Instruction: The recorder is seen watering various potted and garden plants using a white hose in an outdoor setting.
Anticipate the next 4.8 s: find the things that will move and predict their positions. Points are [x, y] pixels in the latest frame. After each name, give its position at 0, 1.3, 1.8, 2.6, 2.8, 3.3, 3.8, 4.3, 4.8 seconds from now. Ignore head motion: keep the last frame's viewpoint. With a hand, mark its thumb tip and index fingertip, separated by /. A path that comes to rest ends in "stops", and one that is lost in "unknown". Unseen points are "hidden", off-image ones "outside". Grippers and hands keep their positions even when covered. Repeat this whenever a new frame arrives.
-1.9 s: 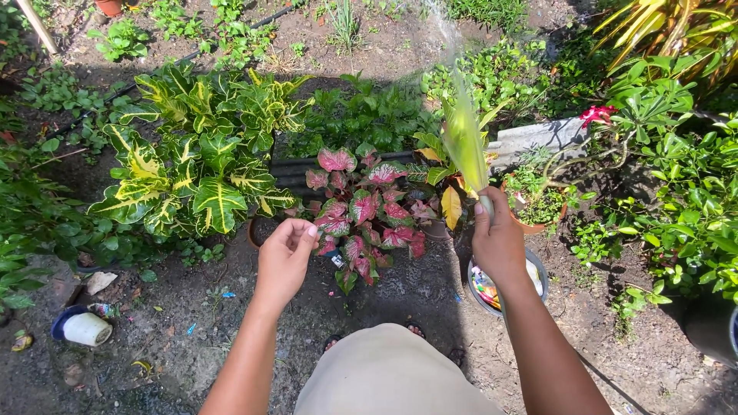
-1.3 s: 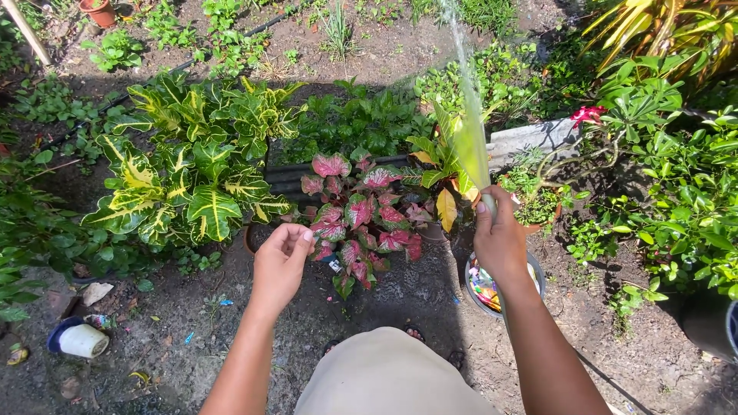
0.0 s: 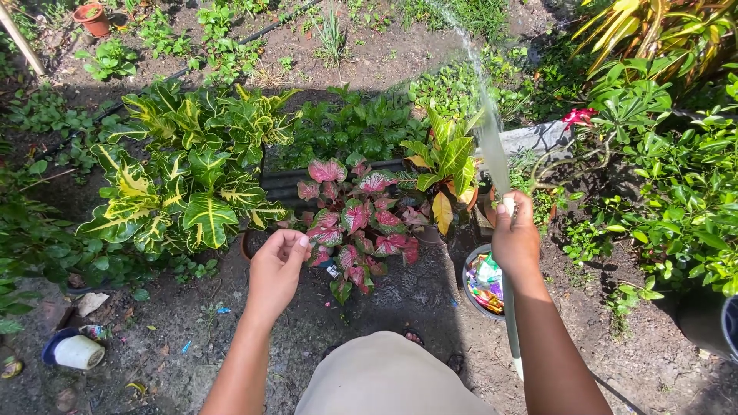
white garden hose: [507, 207] [515, 229] [482, 252] [481, 254] [482, 251] [496, 244] [528, 241] [501, 247] [499, 250]
left hand: [305, 240]/[307, 241] [347, 242]/[348, 243] [303, 222]/[305, 225] [317, 212]/[319, 214] [321, 211]/[323, 213] [327, 211]/[328, 212] [333, 210]/[334, 212] stops
right hand: [500, 208]/[508, 197] [512, 231]/[510, 221] [476, 248]/[477, 240] [475, 248]/[478, 240] [475, 247]/[478, 237] [491, 241]/[494, 234] [523, 239]/[524, 232] [495, 246]/[497, 239] [492, 249]/[494, 242]

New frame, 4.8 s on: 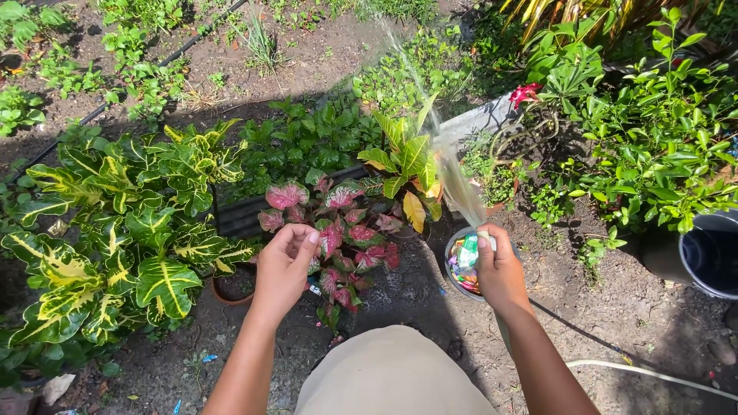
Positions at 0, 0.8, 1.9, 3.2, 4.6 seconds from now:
white garden hose: [485, 240] [515, 234] [503, 232] [518, 233] [514, 228]
right hand: [479, 240]/[479, 232] [511, 234]/[511, 226] [497, 235]/[497, 227] [513, 235]/[514, 227] [509, 231]/[510, 221]

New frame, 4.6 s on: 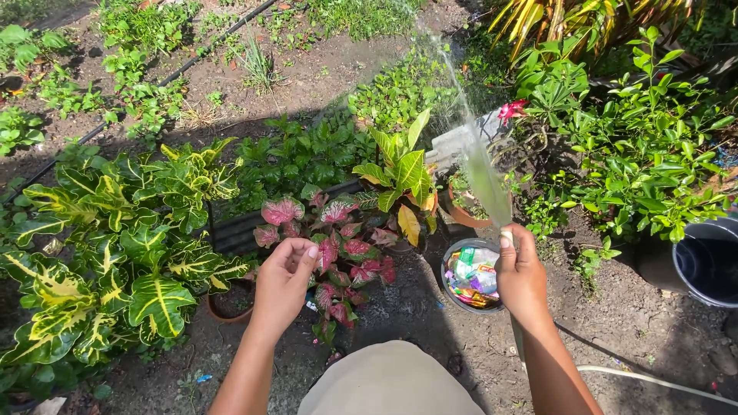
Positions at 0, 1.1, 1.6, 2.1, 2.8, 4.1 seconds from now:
white garden hose: [506, 239] [464, 257] [444, 267] [437, 257] [450, 257] [518, 237]
left hand: [315, 251]/[316, 251] [282, 253]/[285, 252] [260, 254]/[263, 253] [244, 252]/[248, 250] [263, 250]/[264, 248] [335, 242]/[335, 242]
right hand: [501, 241]/[502, 232] [457, 258]/[460, 246] [436, 269]/[441, 257] [429, 258]/[434, 246] [442, 258]/[446, 247] [513, 239]/[517, 230]

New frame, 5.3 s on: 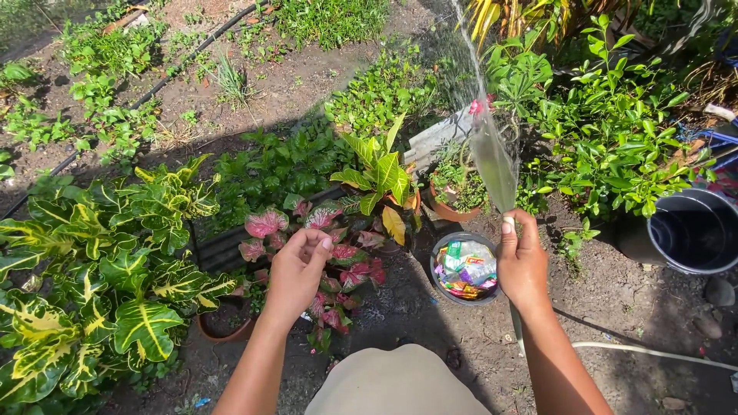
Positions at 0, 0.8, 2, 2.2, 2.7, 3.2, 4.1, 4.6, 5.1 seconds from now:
white garden hose: [509, 226] [469, 224] [478, 195] [480, 198] [479, 201] [480, 203] [482, 205] [488, 204] [490, 203]
left hand: [329, 242]/[329, 241] [330, 240]/[331, 239] [300, 217]/[300, 217] [298, 215]/[299, 216] [304, 223]/[304, 222] [307, 225]/[307, 224] unknown
right hand: [504, 226]/[507, 217] [465, 225]/[467, 215] [473, 193]/[477, 185] [475, 197]/[479, 189] [474, 202]/[477, 194] [475, 203]/[477, 197] [477, 206]/[480, 193] [484, 206]/[486, 195] [486, 204]/[487, 194]

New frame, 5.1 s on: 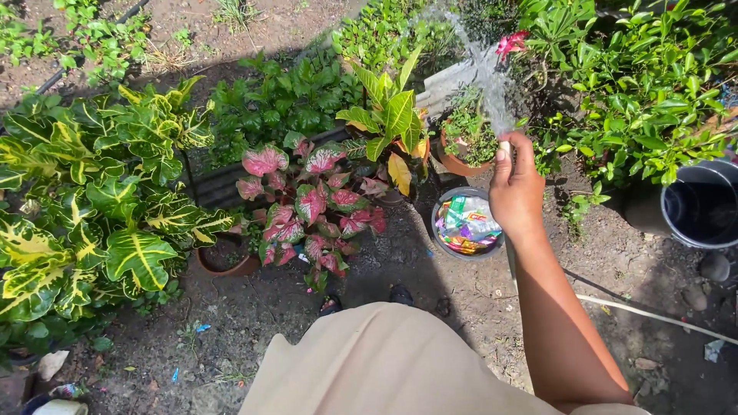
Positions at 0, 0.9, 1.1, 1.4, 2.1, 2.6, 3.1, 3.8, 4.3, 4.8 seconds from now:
white garden hose: [505, 150] [493, 191] [492, 194] [496, 192] [454, 213] [452, 217] [563, 195] [562, 222] [567, 184] [607, 175]
left hand: [27, 106]/[39, 79] [333, 176]/[326, 149] [330, 169]/[322, 143] [325, 168]/[316, 142] [321, 164]/[314, 138] [323, 157]/[315, 131] [332, 147]/[326, 118] [334, 152]/[334, 125] [343, 144]/[338, 117] [406, 134]/[400, 107]
right hand: [500, 150]/[504, 139] [486, 193]/[492, 182] [485, 197]/[491, 186] [489, 194]/[495, 183] [449, 216]/[452, 203] [448, 221]/[450, 208] [558, 194]/[565, 186] [559, 221]/[568, 214] [562, 183]/[571, 175] [602, 172]/[606, 168]

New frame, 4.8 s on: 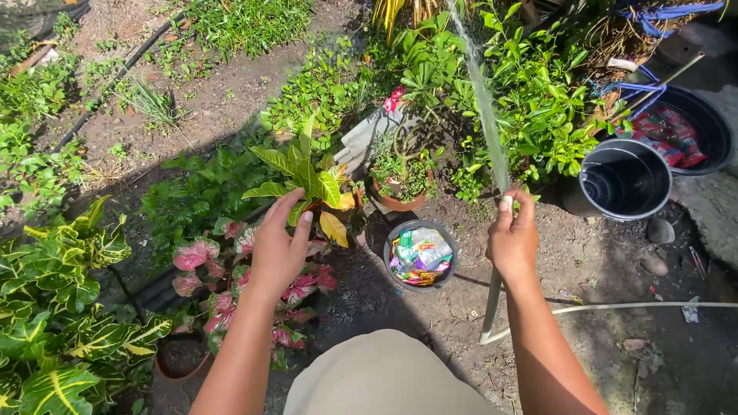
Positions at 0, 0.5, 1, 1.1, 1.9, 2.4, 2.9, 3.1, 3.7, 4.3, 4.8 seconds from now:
white garden hose: [507, 204] [440, 253] [391, 279] [395, 274] [389, 265] [445, 241] [381, 276] [384, 269] [474, 224] [524, 247] [507, 249]
left hand: [306, 214]/[297, 190] [313, 204]/[306, 178] [309, 210]/[304, 187] [309, 211]/[305, 187] [308, 200]/[306, 176] [304, 202]/[301, 177] [298, 208]/[295, 186] [296, 209]/[293, 187] [301, 212]/[303, 190] [334, 207]/[338, 184] [338, 211]/[341, 187]
right hand: [502, 203]/[505, 197] [435, 256]/[438, 245] [387, 283]/[388, 268] [391, 280]/[392, 267] [385, 270]/[386, 255] [440, 244]/[445, 233] [377, 283]/[376, 268] [380, 276]/[380, 261] [469, 226]/[475, 215] [518, 250]/[528, 236] [499, 252]/[508, 239]

